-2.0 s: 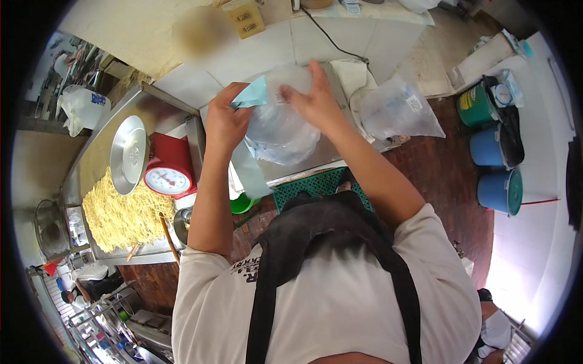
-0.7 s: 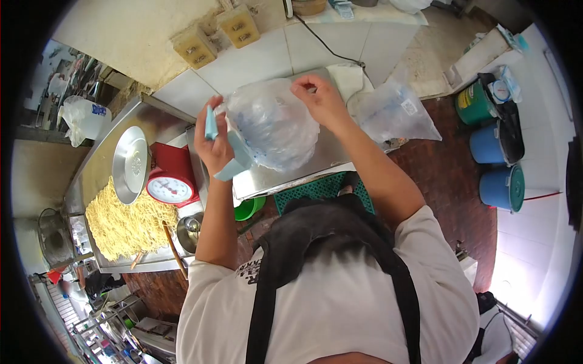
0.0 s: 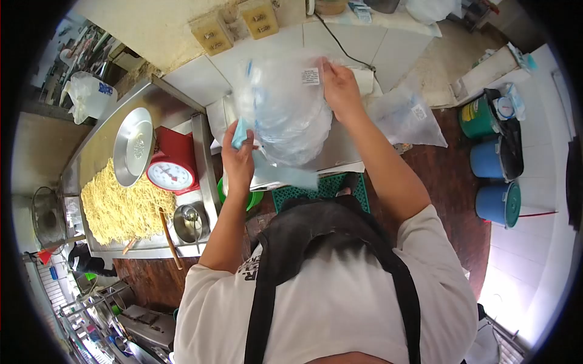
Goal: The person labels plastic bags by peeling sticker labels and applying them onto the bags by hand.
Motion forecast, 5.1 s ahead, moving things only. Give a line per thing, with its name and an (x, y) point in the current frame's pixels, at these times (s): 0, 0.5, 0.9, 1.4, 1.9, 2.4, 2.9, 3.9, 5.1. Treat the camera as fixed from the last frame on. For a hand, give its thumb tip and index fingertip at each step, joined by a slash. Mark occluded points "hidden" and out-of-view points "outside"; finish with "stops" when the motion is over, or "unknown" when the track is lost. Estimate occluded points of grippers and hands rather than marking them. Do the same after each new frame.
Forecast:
light blue strip of sticker labels: (255, 161) (266, 174) (262, 172) (267, 166) (243, 156) (272, 166) (280, 227) (425, 111) hidden
clear plastic bag with blue print: (284, 107) (292, 100) (320, 84) (339, 104) (330, 137) (345, 161) (361, 189) (465, 160) (446, 158)
left hand: (249, 131)/(242, 123) (259, 137)/(261, 134) (259, 137)/(259, 138) (263, 130)/(255, 124) (232, 151)/(233, 115) (283, 152)/(287, 135) (299, 229)/(310, 212) (429, 127)/(428, 92) (241, 82)/(227, 96)
right hand: (323, 66)/(319, 73) (352, 57)/(341, 55) (389, 44)/(369, 28) (408, 51)/(397, 42) (435, 88)/(418, 88) (337, 131)/(333, 100) (376, 149)/(375, 143) (475, 160)/(464, 164) (451, 155)/(449, 157)

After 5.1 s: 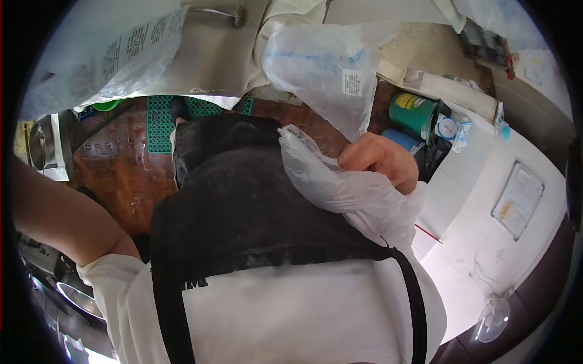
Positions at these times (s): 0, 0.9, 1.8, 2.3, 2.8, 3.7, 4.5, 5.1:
light blue strip of sticker labels: hidden (210, 156) (259, 130) (245, 150) (235, 94) (287, 24) (244, 97) (273, 59)
clear plastic bag with blue print: (351, 191) (360, 189) (337, 179) (346, 187) (356, 182) (351, 101) (323, 62) (328, 57)
clear plastic bag with blue print: hidden (227, 176) (214, 203) (217, 217) (215, 192) (257, 71) (253, 69) (271, 103)
right hand: (362, 198)/(356, 190) (363, 190)/(354, 183) (331, 146)/(335, 147) (370, 157)/(362, 159) (431, 180)/(413, 180) (344, 62)/(343, 62) (326, 60)/(319, 54) (296, 84)/(298, 69)

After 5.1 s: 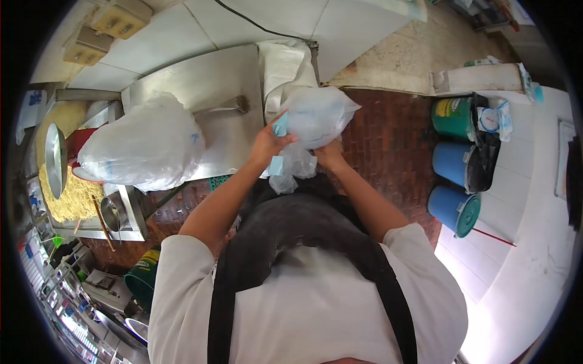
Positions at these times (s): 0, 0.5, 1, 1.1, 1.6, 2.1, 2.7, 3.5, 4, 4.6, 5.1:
light blue strip of sticker labels: (279, 132) (217, 140) (177, 213) (153, 230) (103, 246) (47, 197) (171, 177) (156, 195) (152, 202) (155, 212) (127, 215)
clear plastic bag with blue print: (293, 167) (249, 186) (247, 201) (242, 216) (141, 296) (92, 236) (143, 131) (139, 152) (143, 144) (117, 166) (101, 205)
left hand: (296, 140)/(287, 112) (237, 145)/(229, 128) (175, 192)/(174, 174) (146, 204)/(147, 181) (113, 237)/(108, 231) (52, 188)/(62, 176) (124, 128)/(130, 118) (126, 150)/(129, 142) (145, 167)/(134, 144) (142, 175)/(130, 153) (121, 187)/(95, 166)
right hand: (308, 145)/(307, 130) (324, 175)/(325, 162) (276, 194)/(269, 168) (259, 193)/(254, 169) (144, 235)/(139, 231) (107, 136)/(106, 135) (164, 114)/(175, 100) (171, 133)/(168, 101) (182, 163)/(173, 134) (132, 182)/(131, 131) (117, 206)/(122, 151)

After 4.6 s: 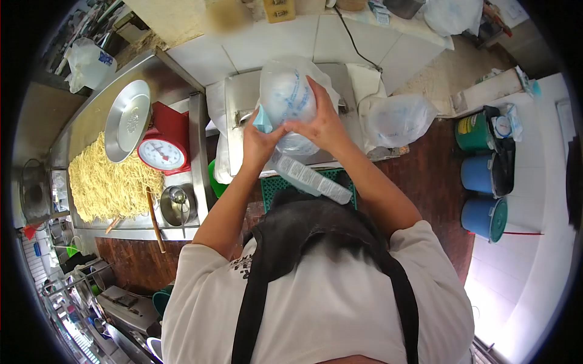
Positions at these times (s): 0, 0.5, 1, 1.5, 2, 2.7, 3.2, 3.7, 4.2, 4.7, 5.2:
light blue strip of sticker labels: (290, 169) (270, 159) (262, 174) (255, 162) (270, 156) (279, 162) (279, 160) (280, 156) (206, 111) (272, 78) (268, 78)
clear plastic bag with blue print: (293, 98) (299, 110) (299, 110) (299, 110) (299, 110) (299, 110) (299, 110) (299, 110) (299, 110) (311, 105) (308, 101)
left hand: (290, 128)/(275, 108) (276, 126)/(250, 99) (240, 135)/(242, 121) (217, 145)/(241, 120) (265, 152)/(281, 152) (273, 154)/(286, 155) (273, 154)/(285, 152) (276, 153)/(285, 148) (207, 105)/(192, 84) (288, 85)/(279, 76) (283, 88)/(275, 83)
right hand: (287, 126)/(309, 79) (306, 121)/(343, 74) (311, 137)/(334, 104) (280, 185)/(281, 158) (294, 177)/(290, 156) (295, 184)/(295, 175) (295, 181)/(294, 171) (300, 178)/(302, 171) (344, 124)/(347, 123) (338, 97)/(337, 95) (312, 90)/(341, 64)

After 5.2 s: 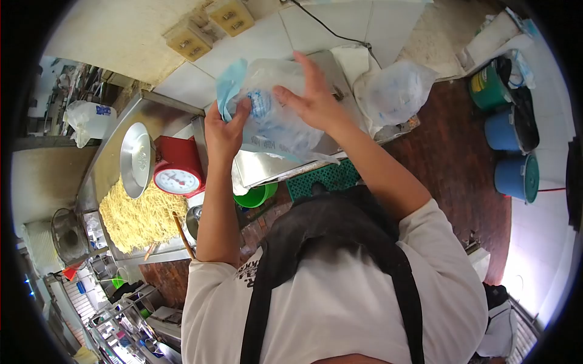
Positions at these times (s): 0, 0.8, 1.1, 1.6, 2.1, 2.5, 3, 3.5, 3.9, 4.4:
light blue strip of sticker labels: (230, 96) (235, 90) (220, 97) (132, 141) (274, 88) (357, 65) (359, 80) (358, 85) (363, 92) (352, 128)
clear plastic bag with blue print: (278, 105) (277, 105) (275, 101) (210, 71) (387, 161) (433, 114) (391, 109) (395, 100) (388, 95) (395, 92)
left hand: (246, 101)/(242, 97) (251, 100)/(247, 97) (234, 93)/(228, 89) (142, 105)/(144, 98) (285, 85)/(295, 83) (367, 60)/(373, 67) (365, 90)/(370, 90) (362, 97)/(359, 98) (382, 119)/(377, 107) (347, 109)/(363, 100)
right hand: (274, 94)/(300, 57) (282, 89)/(302, 71) (308, 88)/(316, 72) (314, 81)/(311, 65) (412, 112)/(392, 98) (450, 95)/(438, 84) (398, 106)/(401, 94) (417, 93)/(412, 84) (405, 109)/(401, 88) (409, 121)/(409, 109)

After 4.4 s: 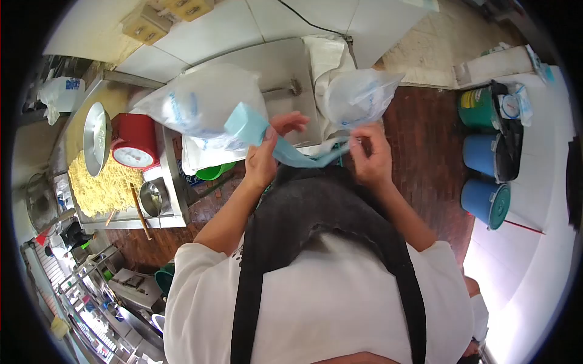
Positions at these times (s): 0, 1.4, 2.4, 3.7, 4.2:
light blue strip of sticker labels: (278, 146) (186, 175) (175, 202) (175, 178) (121, 125)
left hand: (271, 128)/(298, 115) (171, 174)/(173, 154) (189, 187)/(185, 164) (172, 166)/(185, 160) (115, 127)/(113, 111)
right hand: (351, 144)/(354, 130) (192, 211)/(186, 202) (162, 188)/(144, 186) (185, 196)/(182, 191) (219, 122)/(222, 115)

